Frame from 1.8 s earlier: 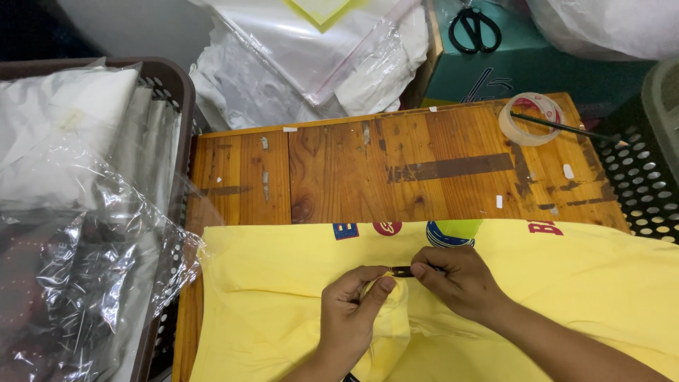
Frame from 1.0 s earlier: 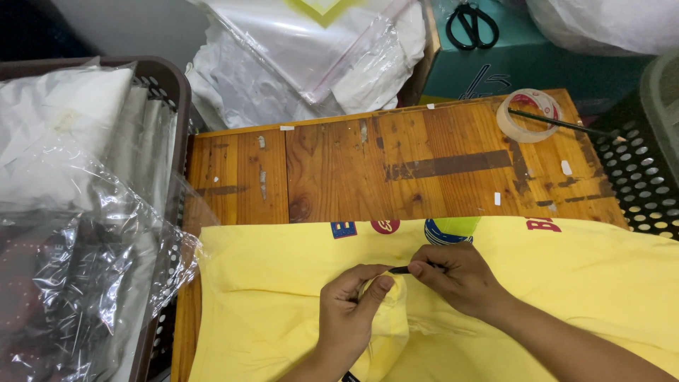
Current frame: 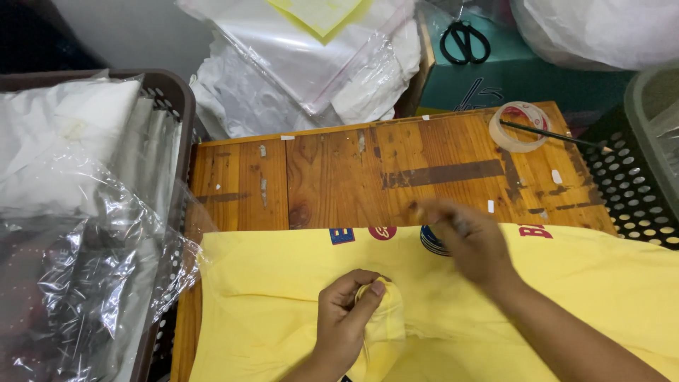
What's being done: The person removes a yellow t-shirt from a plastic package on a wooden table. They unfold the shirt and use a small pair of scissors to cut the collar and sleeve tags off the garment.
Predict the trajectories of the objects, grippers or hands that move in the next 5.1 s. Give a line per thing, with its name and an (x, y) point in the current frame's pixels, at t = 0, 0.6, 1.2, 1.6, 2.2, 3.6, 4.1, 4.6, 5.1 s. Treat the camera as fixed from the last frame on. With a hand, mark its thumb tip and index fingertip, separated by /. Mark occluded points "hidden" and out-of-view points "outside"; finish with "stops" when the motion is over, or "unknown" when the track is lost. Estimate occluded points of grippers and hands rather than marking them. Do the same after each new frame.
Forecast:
small thread snips with black blades: (454, 223) (432, 276) (438, 272) (409, 292) stops
left hand: (380, 286)/(382, 286) (399, 290)/(401, 285) (390, 290)/(386, 286) (395, 296)/(391, 295) stops
right hand: (428, 228)/(432, 215) (399, 284)/(400, 286) (431, 283)/(410, 275) (410, 273)/(435, 294) (408, 269)/(438, 292) stops

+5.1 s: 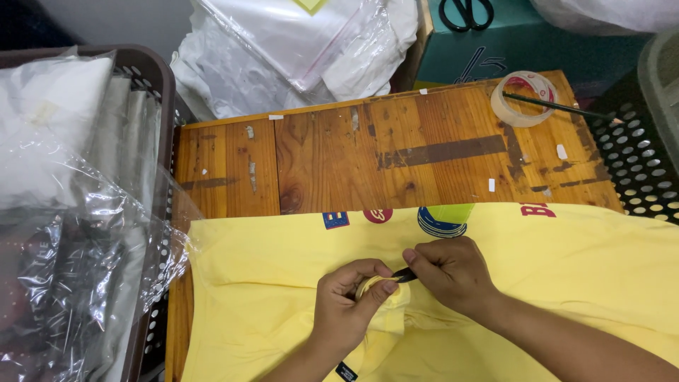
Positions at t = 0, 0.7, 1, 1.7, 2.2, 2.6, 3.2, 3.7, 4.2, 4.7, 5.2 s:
yellow t-shirt: (438, 296) (438, 296) (439, 296) (443, 301) (445, 308) (437, 311) (425, 308) (426, 307) (423, 311) (432, 309) (435, 308)
small thread snips with black blades: (407, 274) (408, 274) (424, 257) (447, 215) (448, 260) (449, 250) (437, 238) (487, 198) (457, 252) (449, 260) (458, 282)
left hand: (394, 282)/(389, 277) (394, 283)/(389, 277) (392, 281)/(387, 276) (438, 342)/(426, 342) (369, 282)/(383, 259) (371, 267)/(366, 250) (355, 258)/(339, 245) (344, 282)/(343, 246) (330, 264)/(347, 261) (364, 284)/(368, 292) (373, 285)/(382, 292)
right hand: (409, 252)/(438, 277) (409, 252)/(441, 276) (433, 239)/(431, 267) (422, 206)/(416, 209) (407, 280)/(443, 271) (395, 266)/(437, 268) (398, 258)/(424, 258) (434, 227)/(464, 222) (419, 251)/(454, 263) (406, 270)/(436, 280) (404, 291)/(450, 289)

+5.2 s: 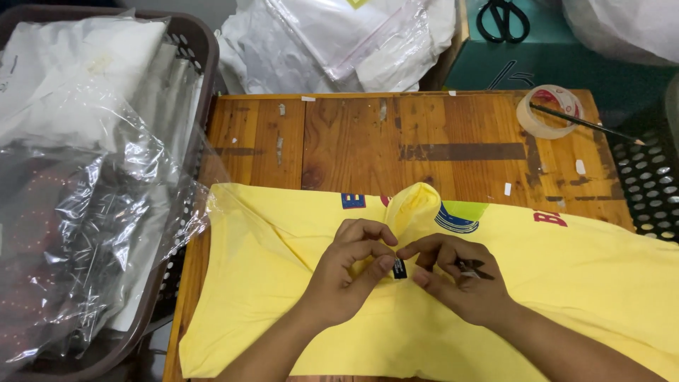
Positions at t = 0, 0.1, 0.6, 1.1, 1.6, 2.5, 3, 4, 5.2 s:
small thread snips with black blades: (470, 268) (469, 277) (478, 268) (475, 292) (473, 298) (473, 252) (420, 257) stops
left hand: (390, 258)/(396, 267) (394, 262)/(401, 268) (415, 279)/(418, 266) (407, 272)/(410, 270) (412, 278)/(412, 272) (403, 265)/(402, 265) (396, 260)/(397, 259) (397, 263)/(399, 260) (400, 271)/(402, 260)
right hand: (416, 271)/(461, 275) (415, 277)/(463, 277) (421, 269)/(465, 279) (419, 288)/(463, 290) (421, 279)/(460, 289) (490, 262)/(456, 255) (423, 262)/(432, 256) (420, 262)/(431, 259) (417, 263)/(428, 261)

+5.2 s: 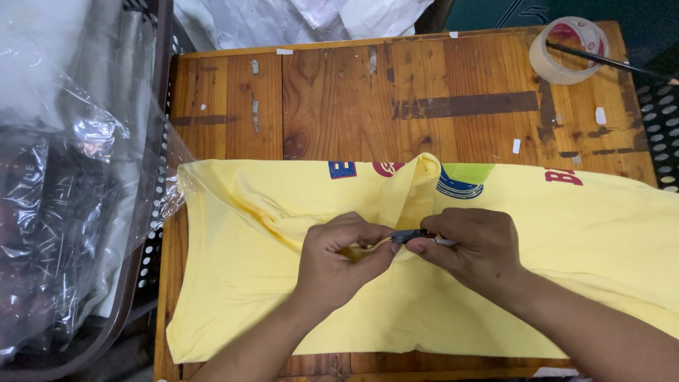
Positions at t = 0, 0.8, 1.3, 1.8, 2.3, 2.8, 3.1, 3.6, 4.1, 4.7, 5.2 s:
yellow t-shirt: (455, 258) (455, 259) (456, 259) (455, 259) (455, 260) (456, 268) (454, 273) (457, 284) (451, 264) stops
small thread snips with black blades: (417, 236) (417, 236) (437, 223) (457, 232) (450, 232) (454, 220) (426, 239) (456, 250) (451, 226) (453, 216) (429, 239)
left hand: (393, 249)/(395, 237) (393, 247)/(398, 237) (395, 247)/(397, 232) (404, 250)/(398, 216) (371, 218)/(388, 214) (365, 217)/(369, 192) (327, 215)/(327, 177) (329, 236)/(339, 205) (398, 272)/(388, 281) (402, 277)/(390, 278) (400, 278)/(396, 278)
right hand: (412, 238)/(425, 234) (412, 239)/(423, 234) (436, 223)/(428, 228) (417, 232)/(415, 228) (419, 228)/(415, 226) (423, 215)/(411, 214) (402, 247)/(397, 235) (422, 248)/(432, 252) (419, 242)/(431, 228) (432, 224)/(425, 222) (423, 240)/(411, 232)

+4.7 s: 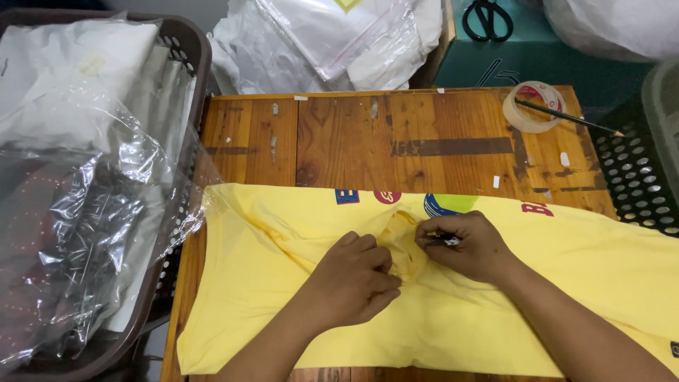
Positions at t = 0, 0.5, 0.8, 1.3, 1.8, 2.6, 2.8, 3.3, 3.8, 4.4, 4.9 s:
yellow t-shirt: (441, 277) (440, 281) (437, 281) (433, 289) (429, 275) (425, 295) (428, 300) (435, 300) stops
small thread snips with black blades: (446, 239) (425, 259) (463, 227) (494, 196) (461, 195) (441, 255) (455, 265) (431, 297) (416, 271) (416, 263) (455, 304)
left hand: (401, 289)/(391, 291) (400, 291)/(396, 291) (394, 293)/(394, 288) (319, 206)/(325, 200) (292, 171)/(294, 130) (268, 303)/(274, 291) (273, 307)/(262, 293) (384, 340)/(351, 331) (356, 346)/(327, 334) (391, 345)/(386, 327) (384, 334)/(380, 329)
right hand: (427, 246)/(421, 244) (419, 261)/(408, 253) (434, 232)/(430, 237) (466, 198)/(490, 218) (449, 221)/(462, 206) (398, 272)/(436, 274) (407, 291)/(448, 285) (391, 323)/(428, 314) (396, 308)/(417, 299) (400, 297)/(421, 290) (403, 324)/(445, 322)

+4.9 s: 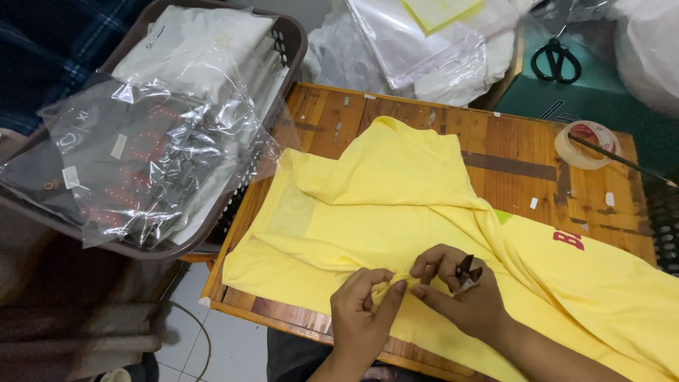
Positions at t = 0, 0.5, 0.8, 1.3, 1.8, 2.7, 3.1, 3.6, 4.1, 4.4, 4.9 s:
small thread snips with black blades: (468, 275) (462, 264) (453, 258) (423, 261) (405, 274) (406, 277) (405, 277) (406, 278) (408, 279) (408, 279) (418, 267)
left hand: (400, 283)/(397, 281) (416, 292)/(409, 266) (410, 292)/(408, 285) (389, 275)/(398, 270) (396, 278)/(380, 307) (396, 283)/(392, 302) (397, 282)/(382, 309) (397, 284)/(396, 298) (397, 285)/(397, 295) (397, 284)/(398, 295) (398, 288)/(402, 294)
right hand: (418, 284)/(456, 288) (422, 273)/(454, 280) (418, 271)/(449, 276) (431, 251)/(441, 281) (410, 264)/(436, 286) (409, 265)/(438, 287) (410, 265)/(438, 285) (412, 265)/(439, 288) (412, 265)/(440, 287) (411, 266)/(439, 288) (426, 253)/(438, 284)

